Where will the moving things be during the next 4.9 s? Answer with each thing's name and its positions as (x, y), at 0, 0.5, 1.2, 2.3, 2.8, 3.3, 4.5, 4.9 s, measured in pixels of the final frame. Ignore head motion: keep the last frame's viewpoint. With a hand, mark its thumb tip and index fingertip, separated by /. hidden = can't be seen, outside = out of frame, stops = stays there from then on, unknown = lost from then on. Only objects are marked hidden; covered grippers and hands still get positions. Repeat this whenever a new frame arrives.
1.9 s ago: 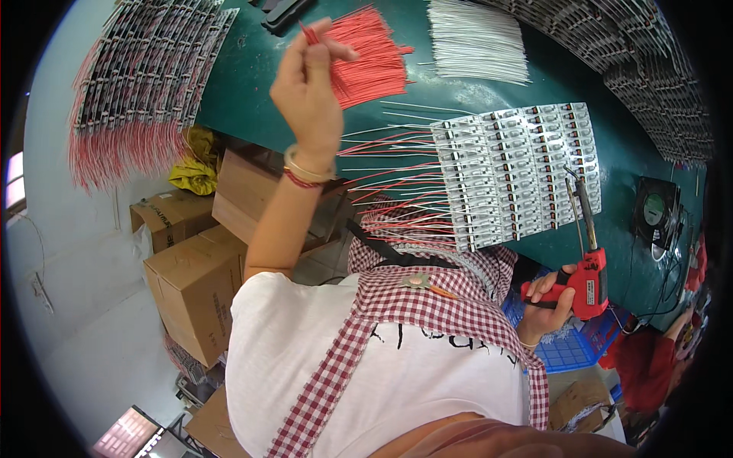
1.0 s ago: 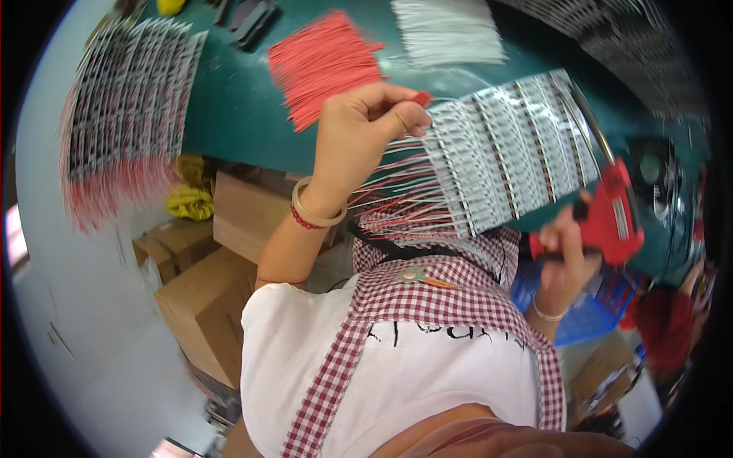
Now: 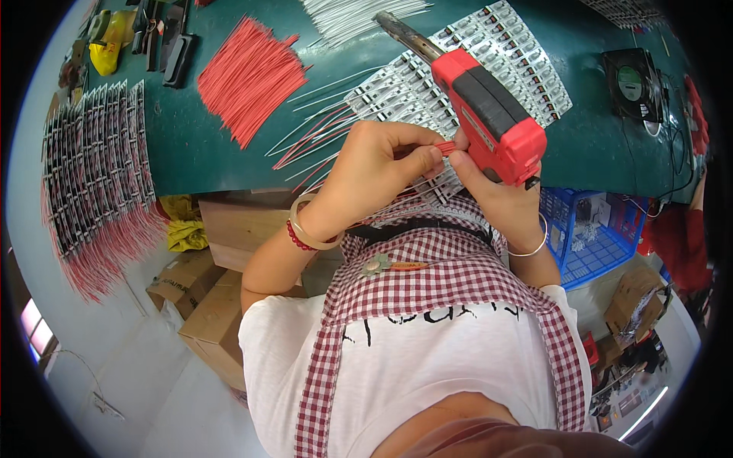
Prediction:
red and black soldering gun: (481, 108) (485, 106) (539, 138) (532, 159) (529, 167) (531, 171) (534, 182) (531, 178)
small bunch of red wires: (442, 148) (443, 146) (327, 105) (333, 121) (334, 127) (336, 130) (338, 149) (339, 141)
left hand: (438, 155)/(438, 147) (436, 152)/(438, 138) (375, 95)/(382, 81) (394, 104)/(400, 88) (400, 113)/(409, 91) (400, 112)/(407, 91) (403, 125)/(402, 109) (402, 123)/(400, 111)
right hand: (447, 160)/(467, 122) (452, 158)/(467, 118) (517, 171)/(510, 151) (504, 195)/(510, 175) (504, 202)/(507, 184) (503, 204)/(505, 187) (509, 207)/(514, 185) (508, 206)/(515, 179)

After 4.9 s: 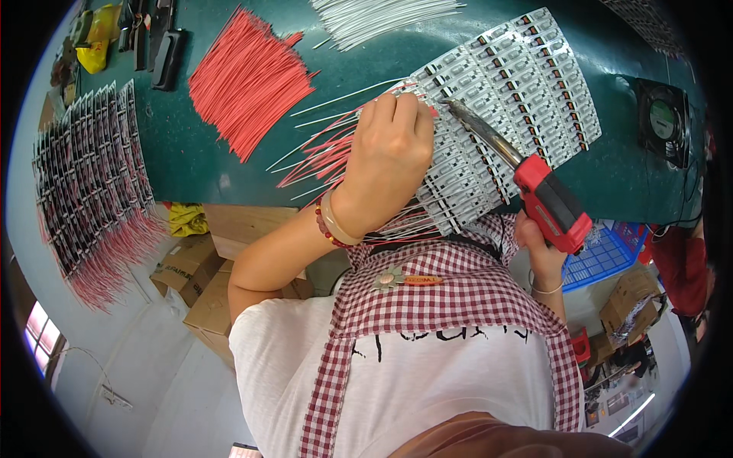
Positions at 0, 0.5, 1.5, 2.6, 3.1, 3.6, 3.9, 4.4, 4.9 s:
red and black soldering gun: (545, 195) (545, 198) (556, 200) (539, 203) (548, 207) (544, 211) (542, 213) (546, 213) (548, 210)
small bunch of red wires: (347, 150) (347, 152) (330, 157) (347, 161) (346, 155) (348, 170) stops
left hand: (416, 132)/(415, 119) (416, 132)/(414, 123) (410, 136)/(419, 118) (417, 139)/(417, 130) (417, 136)/(418, 127) (423, 146)/(426, 128) (424, 146)/(426, 130) (421, 145)/(421, 134) (420, 142)/(422, 134)
right hand: (519, 223)/(529, 192) (508, 223)/(514, 209) (528, 228)/(533, 192) (509, 229)/(513, 214) (514, 231)/(518, 211) (512, 237)/(514, 219) stops

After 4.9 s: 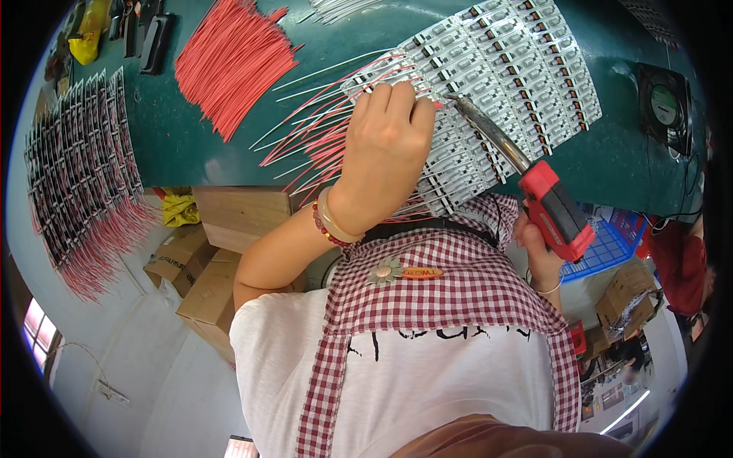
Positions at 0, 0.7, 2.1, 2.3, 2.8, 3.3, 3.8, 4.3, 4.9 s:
red and black soldering gun: (550, 199) (541, 209) (551, 220) (545, 219) (550, 217) (543, 223) (544, 225) (539, 230) (541, 231)
small bunch of red wires: (341, 149) (350, 157) (350, 172) (348, 171) (347, 166) (351, 176) (352, 176) (355, 184) (355, 183)
left hand: (417, 123)/(419, 114) (427, 132)/(430, 115) (431, 141)/(434, 125) (430, 141)/(432, 127) (433, 136)/(425, 134) (426, 147)/(442, 131) (431, 143)/(437, 135) (430, 154)/(446, 139) (429, 150)/(442, 137)
right hand: (514, 227)/(517, 210) (509, 231)/(510, 215) (520, 244)/(515, 226) (512, 242)/(513, 226) (516, 244)/(514, 222) (512, 249)/(507, 233) (504, 245)/(507, 232) (504, 253)/(504, 241) (505, 252)/(507, 241)

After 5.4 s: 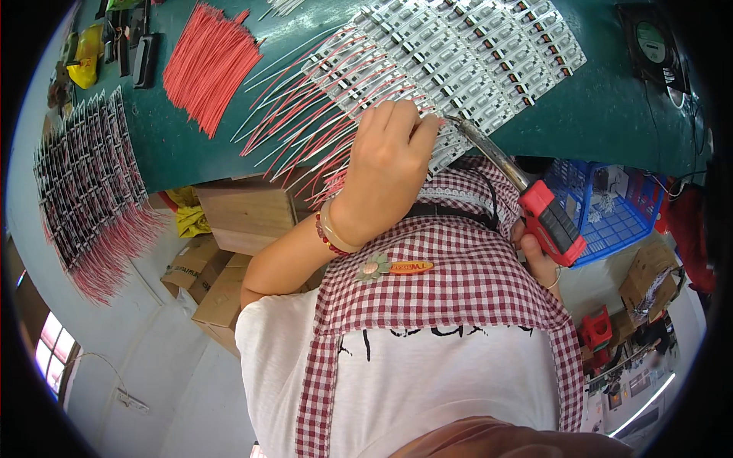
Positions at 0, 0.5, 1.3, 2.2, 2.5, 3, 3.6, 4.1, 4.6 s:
small bunch of red wires: (345, 179) (345, 179) (341, 178) (349, 173) (351, 172) (351, 177) (355, 172) (356, 167) (347, 164)
right hand: (511, 235)/(515, 223) (514, 236)/(516, 223) (511, 231)/(515, 218) (508, 234)/(511, 226) (510, 241)/(515, 232) (510, 249)/(521, 220) (516, 244)/(516, 236) (506, 238)/(511, 229) (512, 245)/(514, 234)

